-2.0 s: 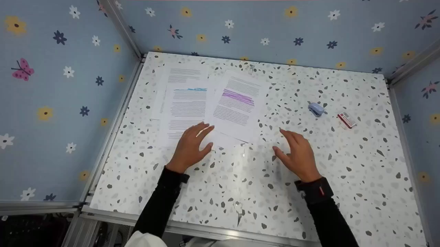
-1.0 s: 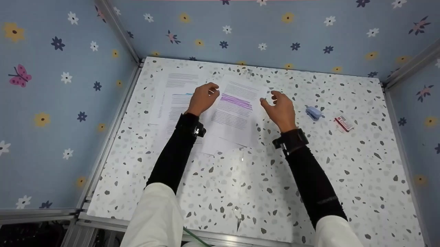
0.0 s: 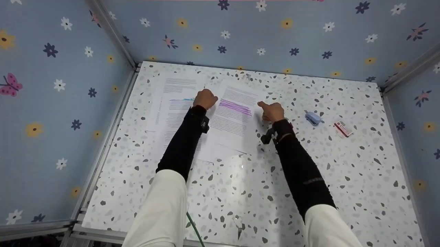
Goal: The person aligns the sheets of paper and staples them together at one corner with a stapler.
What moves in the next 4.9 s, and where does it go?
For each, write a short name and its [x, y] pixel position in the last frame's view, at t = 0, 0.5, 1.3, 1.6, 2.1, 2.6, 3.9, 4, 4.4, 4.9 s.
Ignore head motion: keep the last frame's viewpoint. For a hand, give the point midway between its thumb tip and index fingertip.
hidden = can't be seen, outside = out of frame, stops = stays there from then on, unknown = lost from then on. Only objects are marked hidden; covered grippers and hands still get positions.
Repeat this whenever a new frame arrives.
printed sheet with purple highlight: [233, 115] [233, 116] [240, 119] [242, 114] [246, 114] [257, 129] [273, 143] [270, 143] [273, 142] [280, 145]
left hand: [209, 98] [209, 100] [210, 104] [214, 100] [216, 101] [225, 116] [241, 130] [238, 130] [239, 129] [246, 131]
right hand: [256, 104] [257, 108] [260, 106] [260, 108] [264, 103] [274, 115] [290, 131] [288, 133] [288, 131] [294, 133]

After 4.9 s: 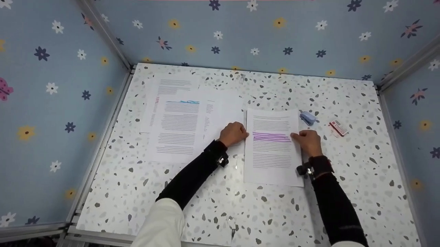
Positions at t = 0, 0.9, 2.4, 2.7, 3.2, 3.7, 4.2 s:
left hand: [241, 132] [241, 133] [190, 116] [161, 116] [149, 121] [144, 123] [149, 124]
right hand: [289, 132] [292, 132] [259, 116] [232, 115] [205, 123] [200, 127] [198, 126]

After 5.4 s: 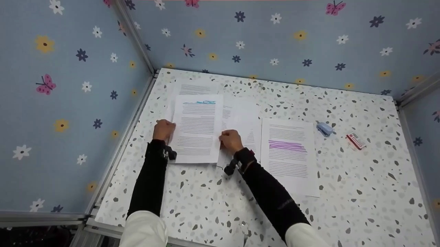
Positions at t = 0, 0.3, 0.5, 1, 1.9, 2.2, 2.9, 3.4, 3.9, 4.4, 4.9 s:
printed sheet with thin blue highlighted heading: [197, 128] [198, 129] [200, 129] [207, 122] [241, 116] [253, 117] [277, 128] [286, 141] [288, 149] [291, 154] [290, 155]
left hand: [168, 122] [169, 120] [172, 117] [178, 111] [209, 107] [220, 108] [246, 119] [254, 131] [256, 138] [258, 140] [258, 143]
right hand: [216, 135] [216, 134] [219, 132] [226, 126] [262, 119] [273, 120] [298, 132] [305, 144] [308, 150] [309, 155] [310, 155]

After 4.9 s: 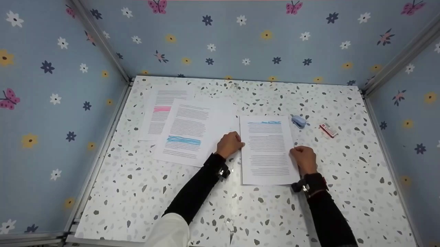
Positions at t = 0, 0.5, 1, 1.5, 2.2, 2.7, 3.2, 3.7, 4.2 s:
left hand: [237, 140] [237, 141] [237, 141] [237, 141] [237, 141] [232, 137] [196, 124] [166, 121] [157, 125]
right hand: [287, 147] [287, 148] [288, 147] [291, 149] [290, 150] [289, 145] [264, 127] [229, 121] [209, 131]

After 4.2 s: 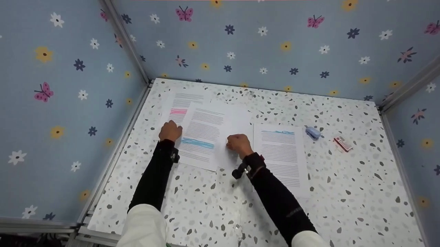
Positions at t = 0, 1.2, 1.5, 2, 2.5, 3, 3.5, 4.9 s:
printed sheet with wide blue highlight: [202, 134] [205, 133] [204, 135] [204, 133] [211, 129] [225, 124] [244, 126] [278, 142]
left hand: [173, 127] [178, 127] [177, 127] [177, 127] [182, 124] [194, 120] [214, 121] [247, 138]
right hand: [223, 136] [227, 130] [222, 135] [221, 135] [229, 129] [243, 124] [264, 126] [297, 141]

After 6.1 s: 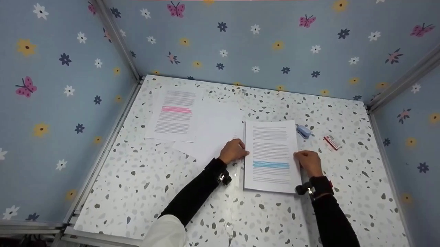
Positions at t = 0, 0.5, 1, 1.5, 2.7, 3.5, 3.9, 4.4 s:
printed sheet with pink highlight: [177, 112] [177, 112] [177, 112] [177, 112] [177, 112] [177, 112] [176, 112] [188, 120]
left hand: [241, 148] [242, 150] [242, 150] [241, 152] [241, 152] [202, 123] [179, 119] [191, 132]
right hand: [291, 151] [291, 152] [290, 152] [290, 152] [294, 153] [288, 144] [273, 139] [242, 135]

